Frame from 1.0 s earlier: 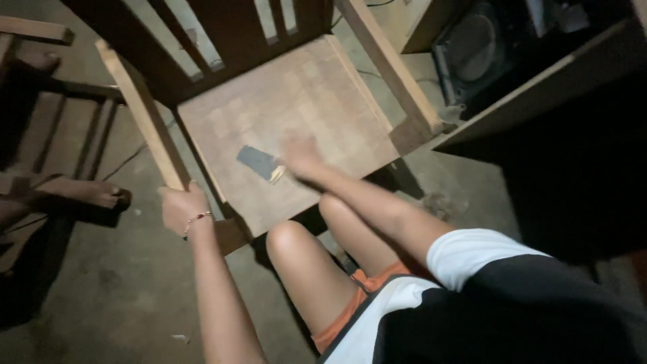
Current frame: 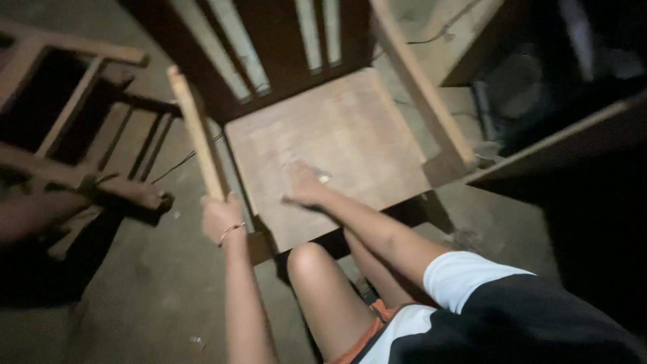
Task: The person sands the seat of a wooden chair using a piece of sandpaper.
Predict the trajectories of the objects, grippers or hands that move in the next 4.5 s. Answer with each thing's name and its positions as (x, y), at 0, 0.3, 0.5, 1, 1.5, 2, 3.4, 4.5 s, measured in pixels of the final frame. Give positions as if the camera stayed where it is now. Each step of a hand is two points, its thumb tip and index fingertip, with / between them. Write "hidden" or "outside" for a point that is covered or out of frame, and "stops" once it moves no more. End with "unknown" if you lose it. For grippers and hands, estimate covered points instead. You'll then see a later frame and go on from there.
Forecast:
folded gray sandpaper: (307, 174) (300, 181) (298, 181) (294, 182) (290, 191) (285, 200) hidden hidden
left hand: (232, 197)/(214, 204) (229, 194)/(214, 203) (230, 192)/(214, 199) (230, 190)/(213, 197) (231, 192)/(214, 199) (227, 198)/(210, 205) (221, 195)/(211, 204) (218, 192)/(213, 199)
right hand: (280, 197)/(286, 166) (276, 203)/(280, 188) (341, 154)/(350, 145) (266, 207)/(270, 181) (352, 155)/(368, 144) (256, 220)/(261, 193) (375, 149)/(377, 149) (339, 201)/(344, 190)

